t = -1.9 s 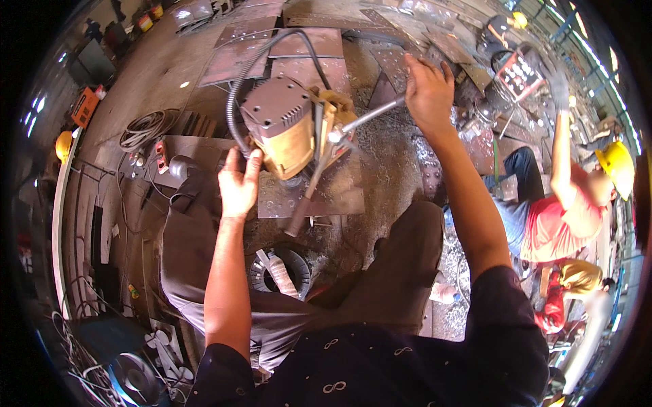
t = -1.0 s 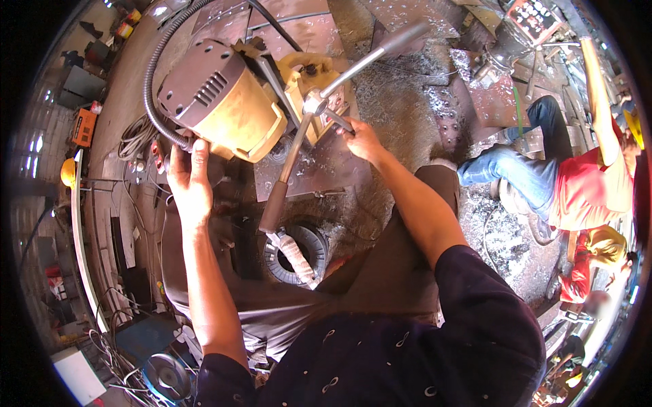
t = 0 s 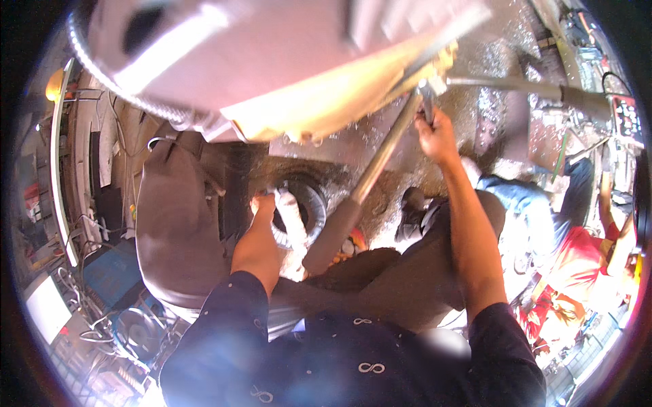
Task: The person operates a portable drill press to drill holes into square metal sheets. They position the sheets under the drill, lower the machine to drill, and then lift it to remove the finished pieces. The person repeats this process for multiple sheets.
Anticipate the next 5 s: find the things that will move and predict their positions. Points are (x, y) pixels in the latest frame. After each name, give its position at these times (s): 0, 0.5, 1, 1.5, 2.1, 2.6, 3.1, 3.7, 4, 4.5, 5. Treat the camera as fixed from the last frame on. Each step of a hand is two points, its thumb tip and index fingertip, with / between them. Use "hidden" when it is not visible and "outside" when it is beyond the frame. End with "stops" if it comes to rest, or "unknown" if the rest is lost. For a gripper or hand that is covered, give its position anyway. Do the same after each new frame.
yellow portable magnetic drill press: (316, 66) (345, 38) (331, 37) (318, 33) (332, 30) (337, 49) (357, 60) (393, 15) (446, 3) (342, 55) outside
long flat metal strip: hidden (234, 165) (270, 182) (331, 175) (320, 203) (294, 200) (298, 195) (302, 197) (304, 197) stops
left hand: (272, 193)/(259, 191) (243, 157)/(233, 150) (265, 161)/(273, 159) (328, 148)/(333, 161) (315, 206)/(311, 206) (301, 198)/(300, 202) (307, 208)/(301, 204) (279, 152)/(274, 150) (183, 41)/(188, 36) (260, 91)/(246, 68) outside/(216, 3)
right hand: (415, 115)/(412, 108) (416, 109)/(411, 99) (413, 111)/(409, 89) (411, 110)/(408, 89) (413, 106)/(413, 87) (415, 113)/(410, 90) (421, 111)/(416, 100) (434, 94)/(435, 83) (445, 97)/(439, 89) (459, 76)/(457, 66) (440, 64)/(441, 59)

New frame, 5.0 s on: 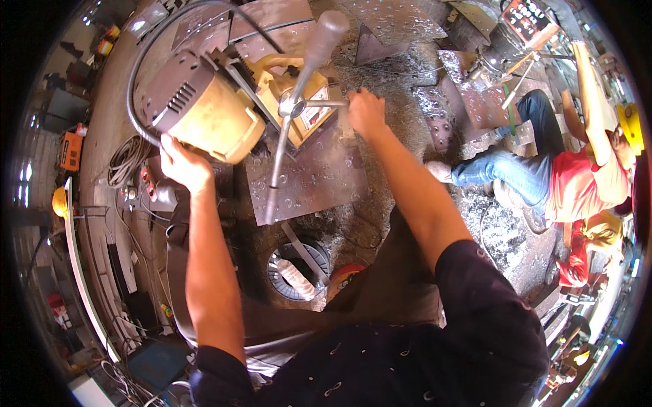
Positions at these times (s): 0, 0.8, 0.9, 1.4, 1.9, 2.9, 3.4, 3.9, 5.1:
yellow portable magnetic drill press: (236, 107) (244, 92) (246, 94) (255, 76) (266, 31) (256, 32) (248, 45) (275, 57) (275, 57)
square steel plate with circle marks: (306, 173) (306, 173) (306, 173) (306, 173) (306, 173) (306, 173) (306, 173) (306, 173) (304, 159)
left hand: (165, 136)/(180, 135) (190, 122)/(192, 124) (201, 125)/(197, 128) (229, 93)/(221, 107) (207, 26)/(205, 32) (218, 175)/(211, 169) (213, 222)/(206, 213) (261, 186)/(246, 172) (247, 200)/(249, 206)
right hand: (348, 105)/(349, 99) (349, 51)/(346, 49) (344, 38)/(340, 36) (338, 19)/(339, 18) (353, 8)/(353, 6) (271, 8)/(279, 5) (245, 45)/(246, 16) (370, 208)/(372, 199) (369, 194)/(356, 196)

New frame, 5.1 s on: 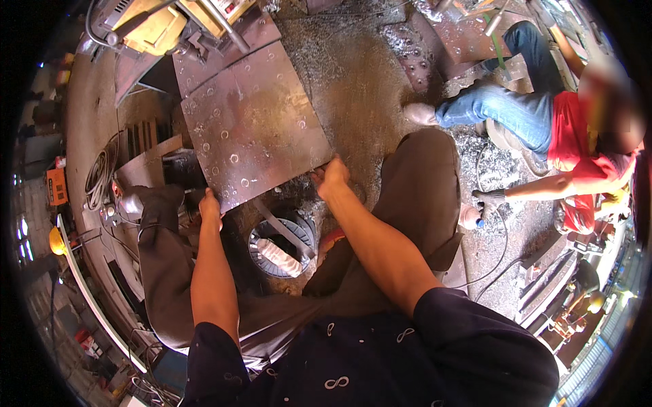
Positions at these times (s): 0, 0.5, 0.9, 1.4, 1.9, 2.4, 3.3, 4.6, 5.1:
square steel plate with circle marks: (255, 127) (260, 126) (277, 135) (269, 142) (274, 140) (268, 147) (255, 141) (272, 135) (269, 128)
left hand: (209, 185)/(214, 189) (224, 192)/(232, 196) (270, 206)/(281, 208) (196, 146)/(193, 154) (200, 159)/(198, 170) (202, 185)/(211, 193) (225, 203)/(235, 215) (213, 207)/(214, 212) (217, 212)/(215, 218)
right hand: (337, 151)/(324, 155) (347, 137)/(337, 143) (369, 105)/(365, 117) (353, 124)/(349, 137) (340, 112)/(351, 135) (337, 105)/(347, 122) (290, 75)/(312, 79) (331, 79)/(314, 90) (323, 79)/(312, 90)

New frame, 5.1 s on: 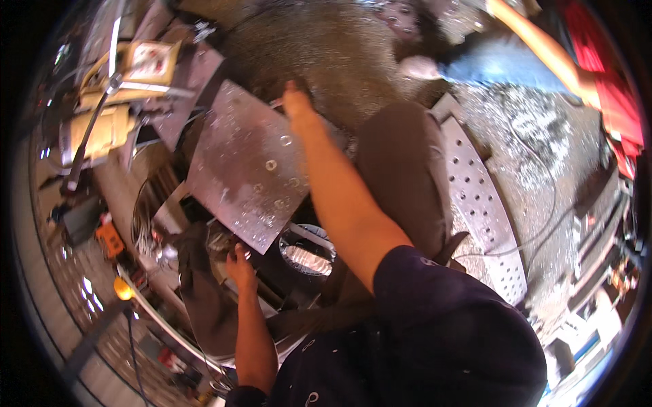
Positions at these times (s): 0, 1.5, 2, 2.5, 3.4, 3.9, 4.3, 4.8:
square steel plate with circle marks: (250, 165) (250, 183) stops
left hand: (239, 252)/(241, 254) (274, 269)/(283, 264) (280, 267)/(287, 263) (339, 283)/(342, 280) (154, 322)/(145, 317) (284, 268)/(280, 264) (273, 243)/(273, 240) (287, 245)/(283, 247)
right hand: (281, 89)/(281, 102) (320, 202)/(323, 196) (336, 214)/(337, 202) (316, 221)/(314, 210) (513, 232)/(511, 227) (452, 267)/(453, 265) (470, 235)/(469, 231) (459, 282)/(448, 280)

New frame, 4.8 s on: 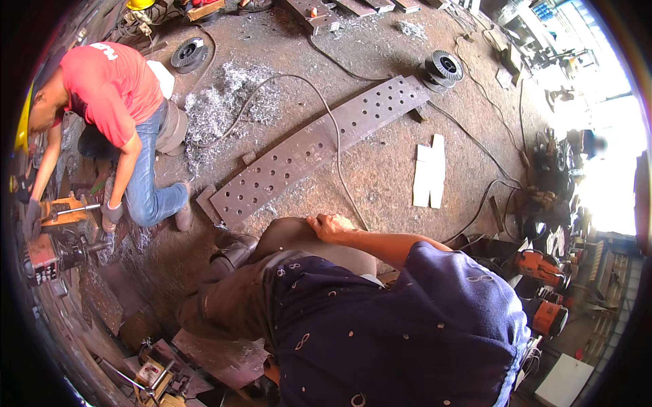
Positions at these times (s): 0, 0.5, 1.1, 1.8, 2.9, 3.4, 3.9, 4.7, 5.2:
left hand: (270, 348)/(276, 350) (258, 356)/(264, 357) (228, 379)/(232, 378) outside (355, 287)/(359, 280) (375, 285)/(378, 280) (338, 298)/(341, 291) (377, 369)/(382, 370) (383, 385)/(386, 383)
right hand: (309, 218)/(319, 223) (306, 218)/(316, 225) (309, 213)/(318, 215) (142, 243)/(142, 236) (168, 369)/(166, 366) (165, 357)/(161, 352) outside (336, 391)/(340, 387) (335, 386)/(339, 383)

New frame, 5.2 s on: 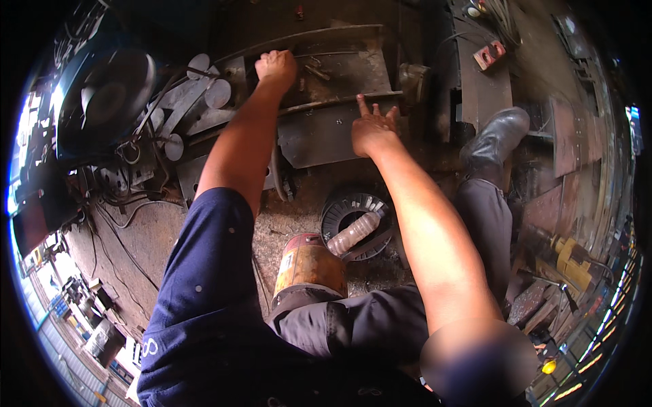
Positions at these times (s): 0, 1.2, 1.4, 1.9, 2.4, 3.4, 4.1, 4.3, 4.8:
flat steel chisel: hidden hidden hidden hidden hidden (296, 222) (477, 371) (458, 353) (465, 319)
left hand: (288, 62)/(282, 60) (273, 220)/(267, 217) (282, 217)/(274, 213) (287, 198)/(282, 198) (284, 197)/(278, 196) (279, 235)/(284, 233) (460, 372)/(463, 360) (478, 338)/(474, 328) (467, 335)/(477, 318)
right hand: (366, 141)/(358, 125) (333, 129)/(321, 96) (334, 129)/(325, 97) (329, 122)/(323, 95) unknown

